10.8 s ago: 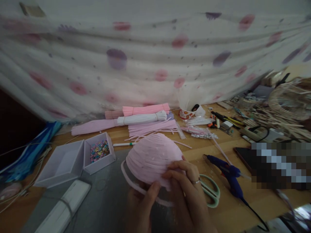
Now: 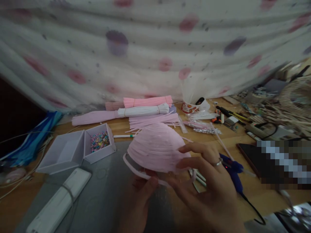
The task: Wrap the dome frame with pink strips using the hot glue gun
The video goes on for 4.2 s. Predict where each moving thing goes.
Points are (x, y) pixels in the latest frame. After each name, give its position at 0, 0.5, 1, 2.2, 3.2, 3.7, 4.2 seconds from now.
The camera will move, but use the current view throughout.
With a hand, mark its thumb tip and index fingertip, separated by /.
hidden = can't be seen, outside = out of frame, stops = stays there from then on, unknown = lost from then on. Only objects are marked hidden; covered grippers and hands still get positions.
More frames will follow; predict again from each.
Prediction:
pink strip-wrapped dome frame: (157, 151) (153, 151) (152, 152) (155, 153) (157, 160) (140, 181) (129, 161)
left hand: (155, 174)/(153, 173) (154, 167)/(153, 157) (155, 167)/(153, 159) (157, 166)/(153, 169) (128, 165)/(136, 162) (119, 186)/(115, 179) (104, 165)/(109, 151)
right hand: (173, 171)/(180, 168) (164, 169)/(165, 168) (165, 175)/(161, 170) (181, 170)/(178, 178) (177, 175)/(176, 153) (192, 176)/(183, 161) (168, 163)/(160, 168)

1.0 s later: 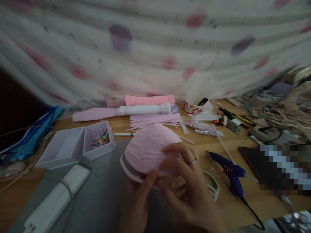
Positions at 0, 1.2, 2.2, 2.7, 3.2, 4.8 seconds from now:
pink strip-wrapped dome frame: (153, 153) (156, 154) (158, 160) (139, 181) (129, 160) hidden
left hand: (156, 169)/(153, 160) (158, 168)/(153, 170) (128, 165)/(136, 162) (118, 185)/(115, 178) (104, 163)/(109, 149) unknown
right hand: (166, 178)/(162, 172) (183, 174)/(179, 182) (177, 177)/(178, 154) (193, 178)/(183, 162) (169, 165)/(161, 169) (278, 125)/(241, 109)

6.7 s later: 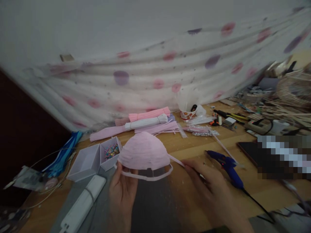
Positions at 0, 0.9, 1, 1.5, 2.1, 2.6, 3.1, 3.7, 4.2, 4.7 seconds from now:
pink strip-wrapped dome frame: (145, 155) (140, 146) (139, 146) (148, 149) (158, 152) (152, 152) (158, 150) (155, 150) (144, 150) (142, 150)
single pink strip: (177, 161) (185, 150) (192, 152) (167, 162) (165, 168) (171, 161) (164, 167) (154, 168) (145, 163) (141, 160)
left hand: (123, 164)/(119, 157) (132, 153)/(132, 158) (131, 154)/(130, 158) (145, 160)/(148, 158) (152, 169)/(149, 167) (148, 166)/(144, 163) (158, 171)/(153, 165) (149, 168)/(151, 168) (132, 165)/(130, 162) (130, 168)/(126, 162)
right hand: (186, 167)/(179, 169) (182, 157)/(178, 162) (184, 155)/(183, 169) (171, 167)/(167, 171) (164, 172)/(164, 182) (165, 164)/(168, 169) (160, 167)/(164, 177) (153, 168)/(156, 177) (156, 170)/(156, 174) (160, 161)/(164, 167)

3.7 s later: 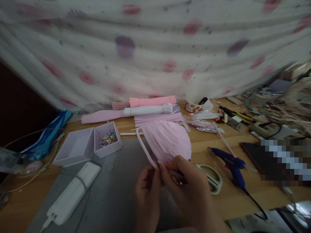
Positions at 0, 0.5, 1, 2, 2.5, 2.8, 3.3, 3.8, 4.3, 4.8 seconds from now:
pink strip-wrapped dome frame: (164, 144) (148, 142) (146, 142) (145, 140) (147, 141) (148, 141) (152, 140) (154, 142) stops
single pink strip: (176, 174) (161, 164) (156, 160) (160, 161) (161, 156) (160, 155) (171, 154) (167, 175) (161, 176) (163, 163)
left hand: (158, 165)/(158, 163) (134, 157)/(132, 154) (131, 161)/(127, 154) (124, 161)/(120, 150) (129, 161)/(126, 153) (131, 160)/(126, 152) (140, 157)/(136, 154) (148, 159)/(142, 155) (147, 164)/(142, 159) (144, 161)/(140, 157)
right hand: (163, 166)/(166, 177) (165, 168)/(164, 172) (169, 157)/(171, 163) (177, 160)/(180, 167) (176, 150)/(179, 156) (174, 148)/(174, 152) (185, 157)/(185, 158) (164, 180)/(159, 173) (154, 173)/(149, 177) (164, 165)/(165, 172)

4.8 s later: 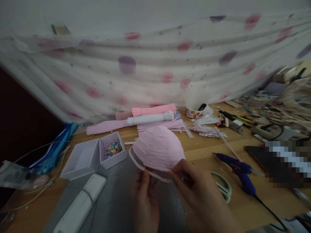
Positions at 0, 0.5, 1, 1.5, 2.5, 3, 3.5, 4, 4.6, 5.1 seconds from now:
pink strip-wrapped dome frame: (157, 151) (154, 150) (152, 150) (148, 149) (153, 149) (160, 150) (165, 150) (169, 151) (172, 148) (148, 136)
single pink strip: (169, 171) (168, 166) (166, 166) (160, 161) (168, 168) (167, 172) (172, 176) (182, 185) (175, 172) (224, 159)
left hand: (151, 170)/(146, 165) (140, 169)/(136, 163) (135, 171)/(133, 165) (128, 172)/(125, 162) (138, 171)/(135, 164) (155, 168)/(149, 165) (160, 169)/(155, 163) (169, 173)/(165, 167) (178, 174)/(172, 168) (129, 156)/(126, 149)
right hand: (170, 173)/(172, 180) (173, 165)/(178, 172) (177, 163)/(178, 168) (177, 152)/(178, 155) (187, 149)/(186, 147) (172, 172)/(168, 173) (178, 177)/(167, 176) (173, 174)/(173, 182) (173, 166)/(170, 170) (222, 163)/(221, 164)

